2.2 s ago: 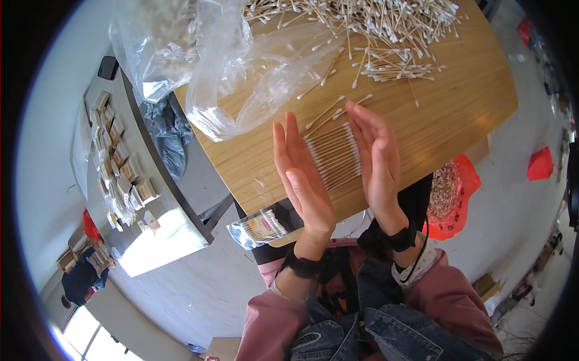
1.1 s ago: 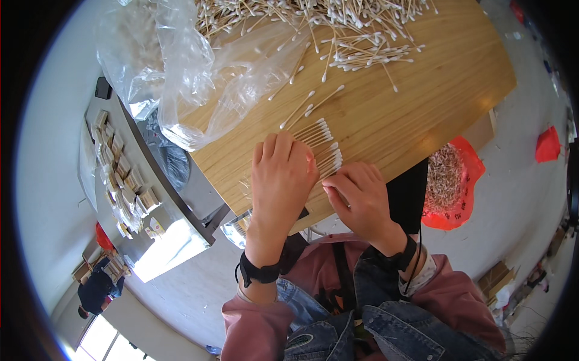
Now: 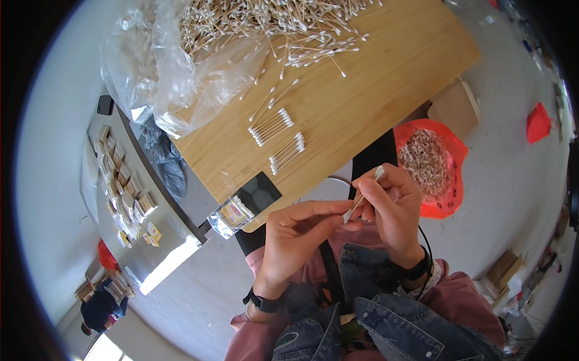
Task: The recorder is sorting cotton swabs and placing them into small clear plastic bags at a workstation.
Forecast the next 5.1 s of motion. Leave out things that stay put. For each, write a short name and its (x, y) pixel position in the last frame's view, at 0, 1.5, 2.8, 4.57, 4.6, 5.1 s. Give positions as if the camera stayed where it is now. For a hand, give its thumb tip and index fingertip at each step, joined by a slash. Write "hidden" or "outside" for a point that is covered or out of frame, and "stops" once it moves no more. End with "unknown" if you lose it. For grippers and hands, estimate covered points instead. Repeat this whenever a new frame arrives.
left hand: (338, 223)/(347, 201) (332, 182)/(289, 146) (231, 160)/(224, 135) (330, 171)/(278, 133) (330, 171)/(278, 133) unknown
right hand: (364, 178)/(359, 187) (324, 147)/(323, 116) (309, 109)/(293, 98) (323, 136)/(316, 143) (323, 136)/(316, 143) (322, 132)/(312, 138)

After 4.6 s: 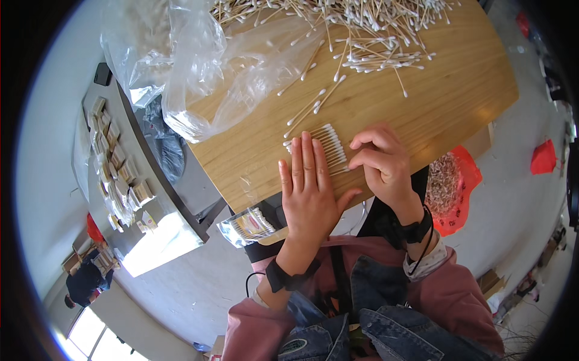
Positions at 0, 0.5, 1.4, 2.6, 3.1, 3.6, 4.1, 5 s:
row of aligned cotton swabs: (322, 152) (322, 152) (322, 152) hidden hidden (326, 164) (308, 178) (283, 203)
small clear bag with yellow label: (247, 226) (247, 226) (247, 226) (247, 226) (247, 226) (247, 226) (247, 226) (262, 211)
right hand: (364, 153)/(357, 162) (364, 149)/(354, 156) (362, 147)/(345, 143) (356, 131)/(343, 129) (339, 126)/(336, 124) (364, 95)/(363, 85) (314, 140)/(301, 104) (286, 167)/(263, 140)

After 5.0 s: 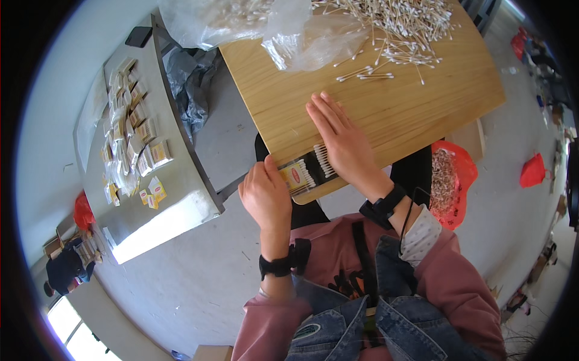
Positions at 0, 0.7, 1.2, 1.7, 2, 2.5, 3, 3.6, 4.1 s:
row of aligned cotton swabs: (324, 161) (310, 170) hidden hidden hidden hidden hidden hidden hidden
small clear bag with yellow label: (293, 178) (295, 177) (296, 177) (295, 180) (292, 178) (292, 180) (285, 182) (282, 181) (284, 172)
left hand: (268, 159)/(269, 170) (269, 154)/(278, 169) (271, 154)/(277, 171) (273, 153)/(278, 170) (272, 155)/(275, 172) (265, 156)/(271, 176) (241, 162)/(254, 176) (250, 166)/(261, 186) (305, 143)/(302, 129)
right hand: (325, 132)/(312, 103) (310, 143)/(296, 116) (303, 145)/(290, 118) (290, 154)/(281, 124) (293, 148)/(286, 119) (312, 156)/(297, 128) (336, 142)/(317, 117) (301, 169)/(294, 137) (391, 96)/(389, 65)

